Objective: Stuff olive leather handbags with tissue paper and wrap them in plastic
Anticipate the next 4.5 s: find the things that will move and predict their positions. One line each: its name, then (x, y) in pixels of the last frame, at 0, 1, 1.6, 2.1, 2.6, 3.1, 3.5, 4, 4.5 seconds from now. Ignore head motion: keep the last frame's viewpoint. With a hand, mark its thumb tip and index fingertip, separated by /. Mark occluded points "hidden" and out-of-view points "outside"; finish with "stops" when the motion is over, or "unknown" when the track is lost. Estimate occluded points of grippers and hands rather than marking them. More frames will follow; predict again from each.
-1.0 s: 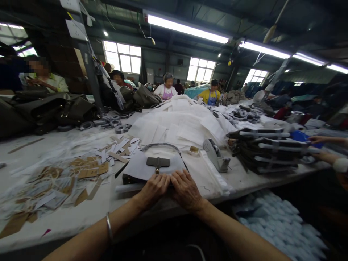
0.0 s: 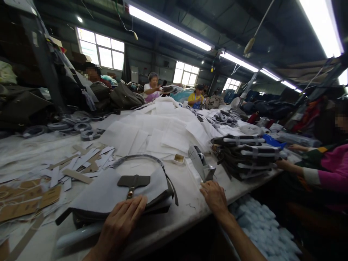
olive leather handbag with white wrap: (126, 191) (113, 189) (120, 190) (133, 195) (137, 191) (137, 191) (138, 191) (135, 194) (135, 193)
clear plastic strip: (200, 182) (178, 196) (168, 178) (169, 223) (160, 170) (158, 168) (155, 164) (159, 166) (159, 189)
left hand: (133, 210)/(147, 199) (125, 198)/(129, 187) (129, 205)/(140, 195) (148, 214)/(154, 204) (153, 209)/(157, 199) (152, 209)/(157, 198) (153, 208)/(157, 199) (149, 211)/(154, 203) (149, 212)/(154, 203)
right hand: (202, 184)/(201, 183) (173, 194)/(175, 185) (173, 166)/(173, 166) (181, 212)/(182, 218) (157, 174)/(156, 178) (157, 173)/(158, 178) (150, 169)/(155, 166) (156, 163)/(159, 163) (157, 188)/(158, 191)

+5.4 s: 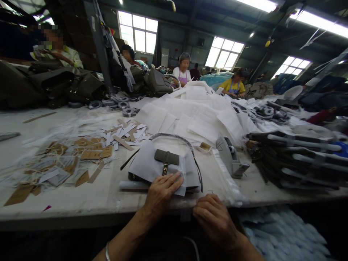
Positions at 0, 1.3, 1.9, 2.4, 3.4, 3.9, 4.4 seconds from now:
clear plastic strip: (182, 181) (184, 178) (184, 176) (184, 174) stops
left hand: (174, 186)/(183, 179) (179, 190)/(184, 187) (181, 187)/(181, 188) (181, 186)/(183, 185) (181, 191)/(187, 185) stops
right hand: (197, 211)/(190, 209) (191, 196)/(181, 196) (182, 175)/(182, 178) (180, 175)/(181, 176) (246, 154)/(247, 155) (241, 155)/(241, 158) unknown

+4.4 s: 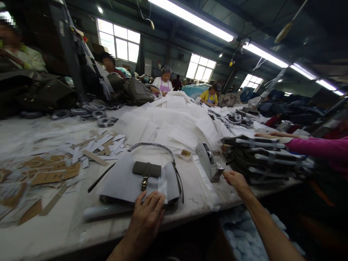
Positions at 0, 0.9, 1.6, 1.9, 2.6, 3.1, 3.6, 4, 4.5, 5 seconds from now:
clear plastic strip: (163, 187) (162, 190) (161, 186) (163, 188) (166, 172) (164, 185) (163, 182) (163, 181) (165, 182) (167, 174)
left hand: (161, 207)/(167, 199) (163, 211)/(166, 197) (162, 209)/(166, 197) (163, 210)/(166, 197) (118, 204)/(128, 193) (119, 199)/(126, 192) (114, 222)/(123, 199) (117, 202)/(123, 198) (117, 200)/(124, 194) (112, 192)/(126, 181)

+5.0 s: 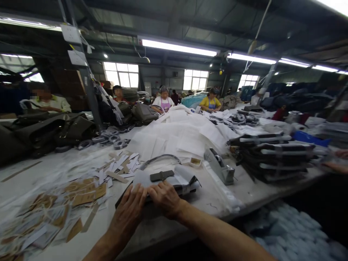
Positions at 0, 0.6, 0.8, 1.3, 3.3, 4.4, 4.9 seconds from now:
olive leather handbag with white wrap: (160, 183) (159, 185) (159, 185) (159, 185) (153, 183) (156, 191) (154, 192)
clear plastic strip: (181, 181) (179, 183) (179, 183) (178, 183) (168, 182) (173, 194) hidden
clear plastic strip: hidden (202, 165) (197, 165) (213, 175) (135, 231) (136, 170) (125, 173)
left hand: (137, 201)/(147, 190) (131, 211)/(146, 199) (132, 212)/(145, 200) (131, 213)/(143, 199) (126, 209)/(136, 199) (135, 216)/(142, 208) (135, 216)/(142, 208)
right hand: (151, 195)/(150, 194) (201, 173)/(197, 168) (198, 168)/(197, 163) (218, 177)/(219, 179) (186, 184)/(188, 180) (145, 169)/(146, 170) (138, 167)/(143, 168)

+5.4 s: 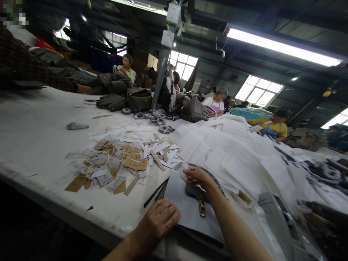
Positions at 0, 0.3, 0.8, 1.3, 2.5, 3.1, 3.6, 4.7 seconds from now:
olive leather handbag with white wrap: (198, 205) (197, 207) (201, 213) (202, 213) (201, 211) (207, 208) (212, 209) (209, 218)
clear plastic strip: hidden hidden (225, 228) (228, 231) (226, 228) (233, 226) (240, 228) (238, 233)
clear plastic strip: (184, 173) (183, 175) (174, 191) (178, 198) (179, 205) (182, 241) outside (193, 257)
left hand: (173, 219)/(180, 214) (173, 218)/(180, 213) (172, 219)/(180, 214) (166, 216)/(176, 204) (175, 226)/(184, 219) (172, 210)/(187, 206) (182, 215)/(194, 211) (187, 247)/(197, 235)
right hand: (183, 170)/(188, 174) (182, 166)/(186, 168) (178, 192)/(177, 194) (176, 218)/(170, 217) (188, 231)/(184, 233) outside outside (188, 213)/(181, 202)

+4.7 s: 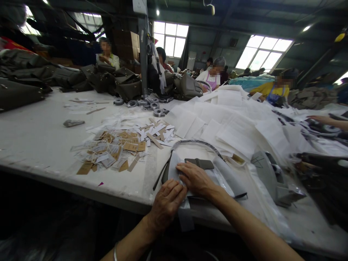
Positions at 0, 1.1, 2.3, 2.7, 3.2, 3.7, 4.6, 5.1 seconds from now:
clear plastic strip: (184, 203) (187, 198) (189, 205) (187, 185) (185, 178) (183, 178) (185, 174) hidden
left hand: (181, 198)/(189, 189) (175, 195)/(182, 191) (181, 199)/(189, 197) (181, 200)/(189, 197) (185, 186)/(183, 194) (185, 188)/(188, 191) (176, 197)/(188, 188) unknown
right hand: (182, 176)/(176, 169) (193, 201)/(184, 199) (204, 224)/(193, 225) (197, 199)/(186, 197) (185, 177)/(188, 183) (184, 177)/(186, 181) (318, 191)/(315, 194) (295, 175)/(299, 182)

